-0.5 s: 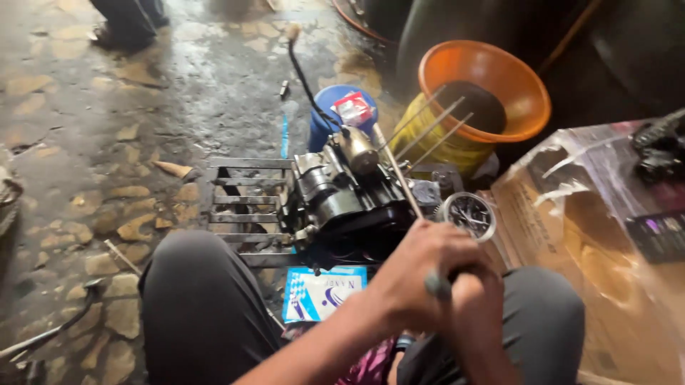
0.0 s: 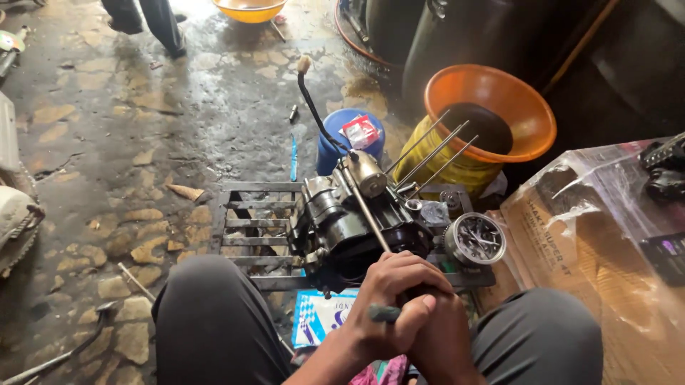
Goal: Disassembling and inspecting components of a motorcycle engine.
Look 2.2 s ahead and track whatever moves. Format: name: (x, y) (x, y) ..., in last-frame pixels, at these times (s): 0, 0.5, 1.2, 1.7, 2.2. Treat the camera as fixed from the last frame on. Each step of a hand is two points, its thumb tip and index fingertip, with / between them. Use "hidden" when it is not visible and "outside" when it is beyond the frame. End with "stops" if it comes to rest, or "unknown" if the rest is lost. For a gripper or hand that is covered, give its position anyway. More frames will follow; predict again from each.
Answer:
T-handle socket wrench: (377, 231) (368, 216) (420, 217) (413, 218) (420, 214)
left hand: (426, 310)/(439, 290) (407, 287)/(420, 273) (472, 307)/(489, 285) (473, 300)/(481, 271) (477, 278)/(488, 249)
right hand: (395, 303)/(407, 294) (387, 287)/(401, 271) (439, 299)/(449, 285) (440, 298)/(453, 290) (456, 280)/(466, 276)

